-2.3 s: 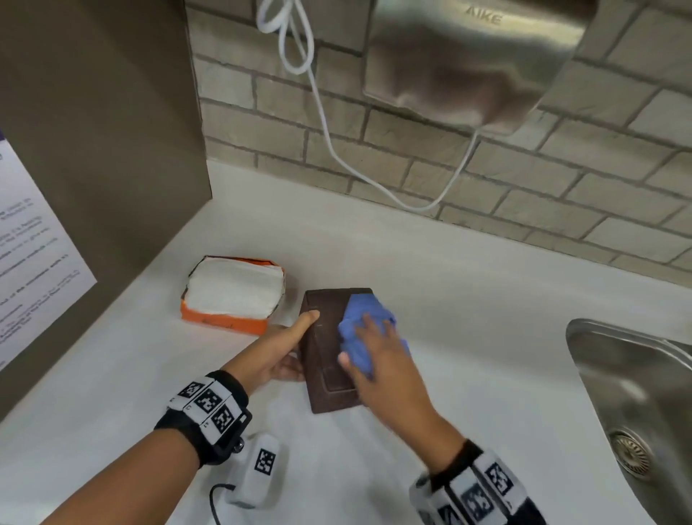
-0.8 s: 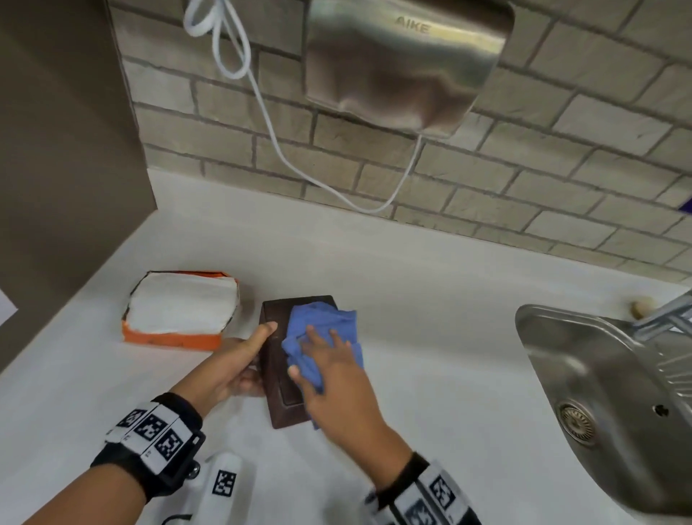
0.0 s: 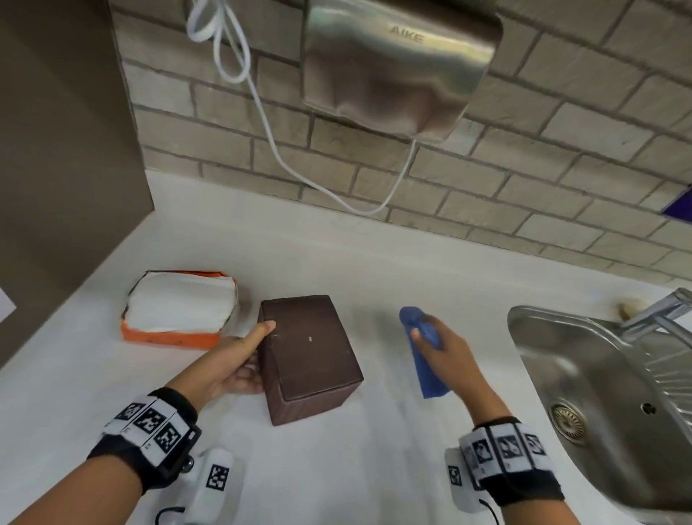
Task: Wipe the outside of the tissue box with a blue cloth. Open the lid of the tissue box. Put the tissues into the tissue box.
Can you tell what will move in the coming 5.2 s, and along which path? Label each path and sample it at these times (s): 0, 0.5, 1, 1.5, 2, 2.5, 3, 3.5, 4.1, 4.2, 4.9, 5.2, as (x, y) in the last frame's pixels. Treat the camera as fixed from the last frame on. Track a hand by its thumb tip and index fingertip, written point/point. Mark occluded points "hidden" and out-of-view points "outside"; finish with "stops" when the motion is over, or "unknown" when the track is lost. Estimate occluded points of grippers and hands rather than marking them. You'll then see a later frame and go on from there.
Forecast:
brown tissue box: (309, 358) (308, 360) (297, 414) (320, 360) (310, 352) (308, 352) (309, 354) (292, 335) (318, 333) stops
brown tissue box lid: (270, 363) (266, 366) (288, 421) (315, 341) (307, 327) (306, 326) (310, 305) (356, 349) (301, 444) (301, 443) (224, 479) (224, 479)
blue cloth: (424, 352) (402, 360) (386, 348) stops
left hand: (275, 325)/(275, 350) (276, 325)/(275, 353) (287, 353)/(293, 366) (288, 409)/(272, 306) (283, 377)/(281, 299) (278, 377)/(284, 306) (276, 392)/(278, 305) (281, 375)/(275, 294) (284, 367)/(276, 288) (285, 364)/(276, 286) (201, 326)/(204, 289) (164, 303)/(153, 281)
right hand: (413, 330)/(413, 314) (372, 368)/(395, 320) (327, 370)/(323, 343) (358, 332)/(349, 348) (348, 353)/(362, 310) (367, 364)/(364, 336) (386, 336)/(381, 331) (414, 329)/(401, 339) (335, 404)/(327, 402) (338, 405)/(324, 402) (277, 340)/(263, 340) (191, 293)/(204, 286)

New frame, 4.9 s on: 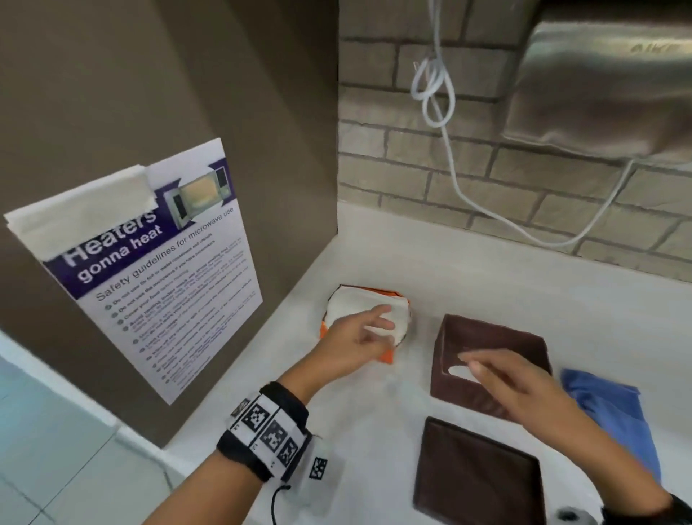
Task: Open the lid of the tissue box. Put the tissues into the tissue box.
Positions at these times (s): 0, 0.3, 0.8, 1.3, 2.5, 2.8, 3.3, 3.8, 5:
stack of white tissues: (369, 312) (365, 313) (371, 312) (369, 305) (505, 347) (499, 351) (492, 342) stops
left hand: (390, 339)/(392, 306) (354, 313)/(345, 294) (363, 312)/(339, 296) (354, 297)/(337, 284) (471, 358)/(457, 335) (476, 361)/(467, 353) (357, 309)/(343, 303) (365, 319)/(341, 312) (349, 346)/(362, 313)
right hand: (473, 367)/(454, 364) (379, 308)/(386, 303) (371, 308)/(393, 314) (382, 303)/(392, 290) (517, 364)/(530, 339) (498, 367)/(502, 350) (362, 322)/(365, 317) (380, 322)/(386, 301) (370, 343)/(376, 311)

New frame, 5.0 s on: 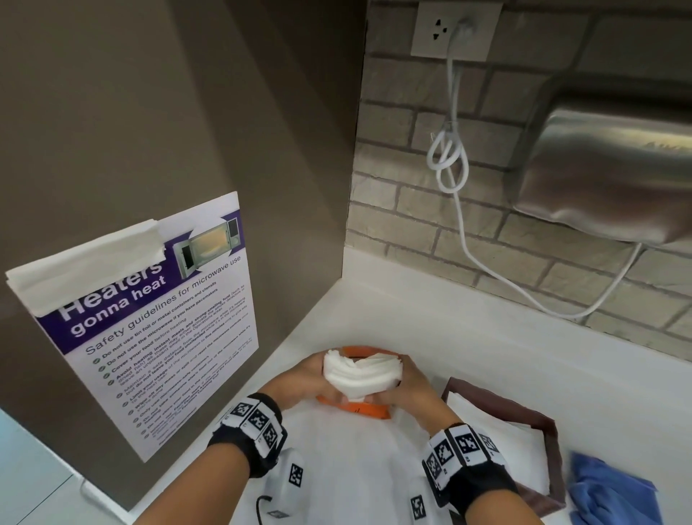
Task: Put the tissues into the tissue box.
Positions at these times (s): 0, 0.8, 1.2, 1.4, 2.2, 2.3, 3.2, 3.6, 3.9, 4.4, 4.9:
orange tissue wrapper: (358, 394) (353, 386) (355, 380) (353, 385) (357, 409) stops
stack of white tissues: (361, 373) (364, 342) (366, 335) (364, 333) (422, 326) (445, 337) (494, 428) (495, 433) (497, 433) (490, 435) (491, 441)
left hand: (345, 407)/(361, 372) (353, 349)/(342, 308) (347, 331)/(342, 305) (340, 324)/(334, 299) (392, 300)/(381, 289) (414, 304)/(398, 294) (471, 445)/(468, 392) (461, 448)/(468, 405) (459, 434)/(468, 391) (473, 447)/(473, 402) (432, 432)/(469, 404)
right hand: (367, 405)/(375, 369) (374, 361)/(385, 341) (389, 340)/(382, 327) (387, 341)/(383, 315) (445, 314)/(437, 312) (476, 315)/(463, 319) (525, 419)/(538, 422) (513, 468)/(530, 424) (529, 454)/(514, 409) (518, 460)/(497, 413) (539, 478)/(527, 428)

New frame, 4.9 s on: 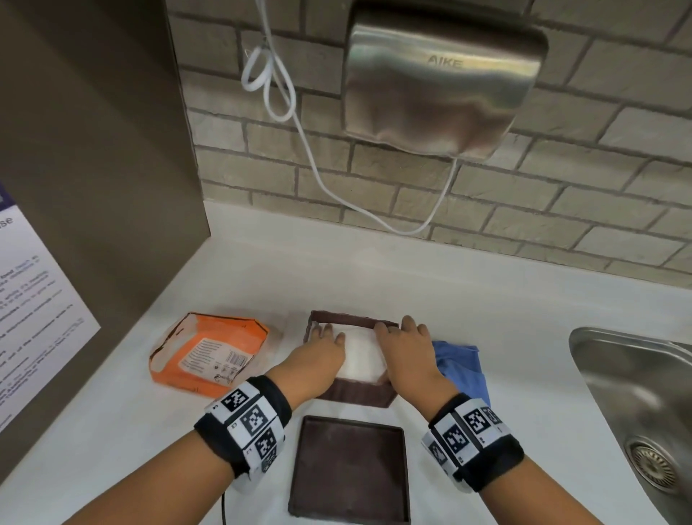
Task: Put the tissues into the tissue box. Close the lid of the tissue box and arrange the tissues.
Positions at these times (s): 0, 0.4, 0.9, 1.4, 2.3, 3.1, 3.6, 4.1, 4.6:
brown tissue box: (354, 360) (354, 360) (354, 360) (354, 360) (351, 358) (350, 358) (347, 359) (373, 356) (375, 361)
brown tissue box lid: (350, 470) (350, 470) (353, 470) (353, 441) (357, 339) (356, 340) (352, 344) (331, 359) hidden
stack of white tissues: (358, 351) (361, 351) (352, 353) (352, 353) hidden hidden hidden hidden (380, 343)
left hand: (306, 359)/(338, 327) (309, 354)/(337, 318) (302, 444)/(291, 435) (298, 438)/(321, 432) (311, 327)/(321, 317) (325, 332)/(322, 322) (330, 336)/(323, 332) (365, 395)/(338, 318) (343, 462)/(317, 317)
right hand: (395, 368)/(384, 332) (384, 373)/(385, 370) (398, 448)/(414, 462) (447, 414)/(422, 426) (391, 335)/(400, 347) (373, 336)/(387, 335) (373, 338)/(374, 338) (442, 336)/(393, 346) (426, 346)/(405, 341)

